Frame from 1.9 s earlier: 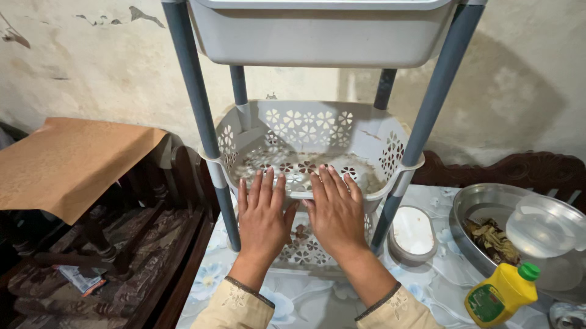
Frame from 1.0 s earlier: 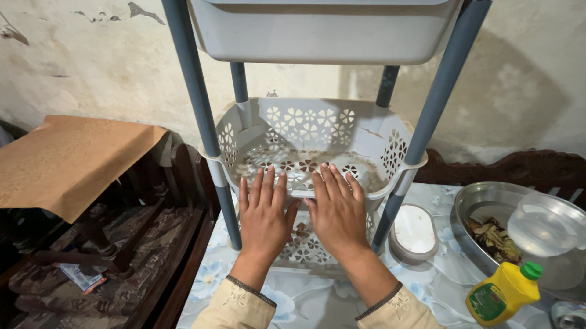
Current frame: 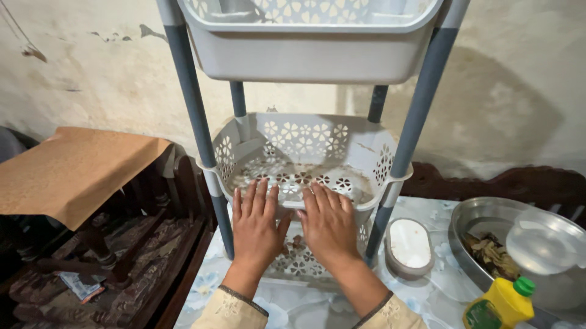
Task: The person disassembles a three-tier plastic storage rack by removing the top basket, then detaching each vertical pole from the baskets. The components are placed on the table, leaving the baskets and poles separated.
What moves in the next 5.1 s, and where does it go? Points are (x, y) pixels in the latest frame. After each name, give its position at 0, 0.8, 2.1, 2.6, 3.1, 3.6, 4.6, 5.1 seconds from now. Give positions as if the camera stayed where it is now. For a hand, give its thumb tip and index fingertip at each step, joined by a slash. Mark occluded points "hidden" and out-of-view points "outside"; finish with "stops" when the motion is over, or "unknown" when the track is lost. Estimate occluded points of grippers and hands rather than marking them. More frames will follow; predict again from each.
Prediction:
gray wheeled plastic storage rack: (304, 174) (304, 174) (304, 174) (304, 179) (288, 177) (284, 168) (285, 162) (298, 164)
gray flower-pattern plastic basket: (309, 38) (309, 38) (309, 38) (306, 61) (291, 54) (275, 41) (273, 27) (302, 30)
blue-gray plastic pole: (377, 103) (377, 103) (377, 103) (375, 99) (339, 98) (305, 97) (281, 87) (278, 88)
left hand: (289, 213)/(273, 186) (293, 216)/(273, 185) (292, 217)/(270, 188) (246, 206)/(220, 185) (211, 196)/(200, 181) (256, 213)/(250, 196) (263, 182)/(255, 162) (286, 184)/(283, 164)
right hand: (299, 213)/(305, 187) (302, 217)/(307, 190) (306, 215)/(306, 195) (296, 223)/(302, 198) (293, 211)/(303, 196) (266, 203)/(281, 177) (317, 181)/(315, 165) (350, 177)/(346, 161)

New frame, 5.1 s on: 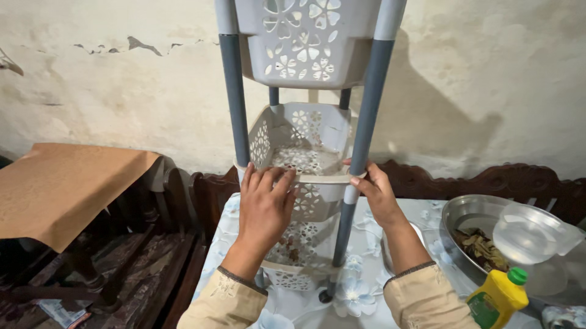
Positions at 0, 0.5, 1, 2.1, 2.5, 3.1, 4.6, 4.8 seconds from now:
gray wheeled plastic storage rack: (300, 169) (310, 167) (317, 160) (321, 158) (320, 164) (325, 167) (321, 176) (322, 178)
gray flower-pattern plastic basket: (307, 41) (320, 46) (336, 28) (331, 32) (330, 30) (345, 26) (331, 34) (325, 36)
blue-gray plastic pole: (274, 96) (272, 96) hidden (272, 94) (273, 94) hidden (233, 74) (226, 79)
left hand: (295, 189)/(293, 169) (305, 190)/(312, 171) (316, 193)/(319, 171) (309, 195)/(315, 177) (258, 160)/(230, 135) (279, 160)/(269, 137) (271, 169)/(268, 151) (250, 171)/(245, 152)
right hand: (354, 179)/(347, 164) (360, 173)/(362, 157) (338, 176)/(336, 160) (325, 179)/(330, 175) (326, 180)/(331, 176) (342, 176)/(343, 174) (328, 178)/(369, 134) (346, 178)/(386, 135)

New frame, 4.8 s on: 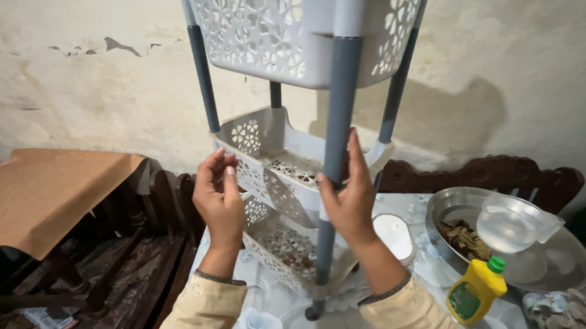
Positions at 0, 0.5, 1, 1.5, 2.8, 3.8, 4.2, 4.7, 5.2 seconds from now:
gray wheeled plastic storage rack: (298, 174) (292, 180) (291, 176) (296, 175) (295, 184) (300, 170) (314, 182) (303, 181) (291, 179)
gray flower-pattern plastic basket: (298, 38) (288, 40) (291, 37) (297, 33) (309, 35) (300, 27) (319, 28) (325, 24) (308, 11)
blue-gray plastic pole: (203, 80) (192, 90) (188, 88) (193, 95) (271, 127) (309, 110) (331, 100) (319, 95) (319, 95)
left hand: (229, 169)/(224, 151) (205, 168)/(197, 153) (199, 150)/(180, 133) (201, 150)/(189, 134) (276, 177)/(223, 133) (232, 128)/(202, 105) (313, 89)/(258, 53) (295, 81)/(241, 35) (294, 74)/(237, 26)
right hand: (321, 173)/(355, 132) (360, 168)/(378, 129) (373, 146)/(379, 122) (378, 138)/(378, 119) (366, 139)/(372, 123) (308, 150)/(311, 135) (343, 44)/(350, 40) outside outside

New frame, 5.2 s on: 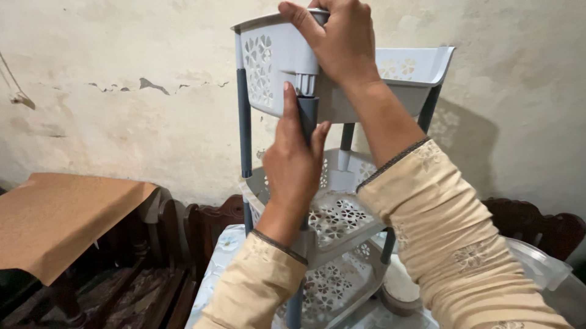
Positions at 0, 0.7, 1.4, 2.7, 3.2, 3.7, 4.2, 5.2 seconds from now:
gray wheeled plastic storage rack: (320, 215) (290, 211) (300, 208) (310, 197) (294, 196) (297, 195) (296, 197) (284, 196)
gray flower-pattern plastic basket: (339, 73) (355, 64) (335, 57) (325, 70) (329, 61) (337, 60) (334, 53) (312, 61)
blue-gray plastic pole: (347, 137) hidden hidden (358, 127) (409, 123) (415, 123) (416, 126) (372, 102)
left hand: (326, 123)/(284, 84) (249, 74)/(247, 72) (253, 92)/(240, 77) (260, 152)/(230, 110) (402, 123)/(370, 117) (399, 111)/(374, 122) (391, 115)/(366, 126) (385, 113)/(364, 114)
right hand: (281, 11)/(314, 29) (241, 15)/(241, 9) (252, 15)/(257, 18) (430, 63)/(409, 82) (418, 52)/(422, 36) (402, 20)/(399, 23) outside (354, 26)/(374, 37)

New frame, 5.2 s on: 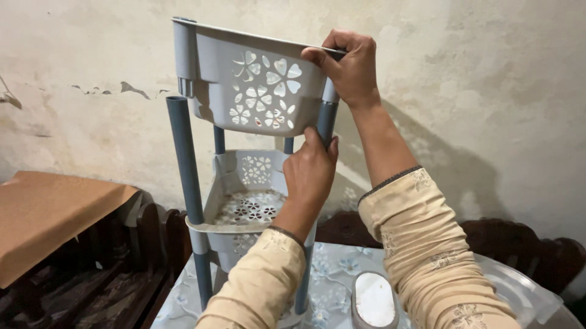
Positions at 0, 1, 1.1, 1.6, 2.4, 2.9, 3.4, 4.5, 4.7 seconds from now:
gray wheeled plastic storage rack: (252, 210) (244, 210) (242, 212) (231, 226) stops
gray flower-pattern plastic basket: (261, 84) (353, 10) (363, 34) (433, 133) (400, 196) (378, 229) (378, 230) (373, 241) (368, 259)
blue-gray plastic pole: (326, 126) (306, 138) (307, 137) (301, 158) stops
oval translucent plastic container: (375, 307) (375, 307) (375, 307) (375, 307) (375, 307) outside (377, 328) outside outside
white oval lid: (375, 299) (375, 299) (375, 299) (375, 299) (375, 299) (375, 323) (375, 322) outside outside
left hand: (338, 139)/(317, 138) (321, 137)/(299, 127) (318, 142)/(295, 126) (381, 184)/(359, 157) (349, 255)/(353, 256) (343, 285)/(336, 274) (352, 285)/(343, 276) (366, 289)/(356, 286) (366, 308)/(353, 302)
right hand: (302, 51)/(326, 62) (393, 13)/(416, 34) (431, 13)/(451, 37) (495, 127)/(513, 149) (418, 250)/(441, 228) (390, 312)/(404, 311) (387, 325)/outside outside outside

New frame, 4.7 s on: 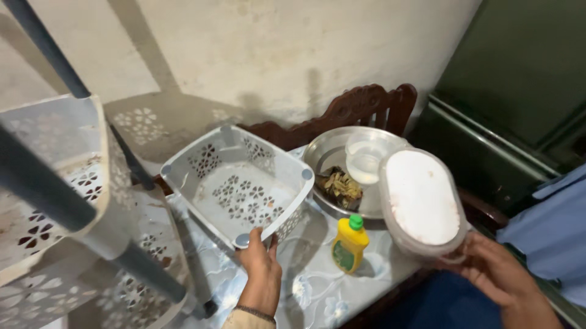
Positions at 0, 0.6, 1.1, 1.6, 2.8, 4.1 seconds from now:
gray wheeled plastic storage rack: (50, 228) (50, 228) (50, 228) (50, 228) (53, 227) outside
gray flower-pattern plastic basket: (240, 187) (260, 180) (253, 181) stops
blue-gray plastic pole: (38, 183) (38, 183) (38, 183) (38, 183) (30, 112) (241, 180)
oval translucent plastic container: (423, 212) (400, 175) (396, 186) stops
white oval lid: (422, 197) (396, 164) (345, 149) stops
left hand: (259, 230)/(247, 229) (294, 190)/(287, 201) (309, 187)/(304, 186) (263, 186)/(265, 181) (111, 221)/(86, 243) (210, 258)/(203, 244)
right hand: (466, 243)/(452, 238) (420, 189)/(418, 191) (426, 175)/(424, 172) (284, 207)/(268, 185) outside (219, 176)/(226, 179)

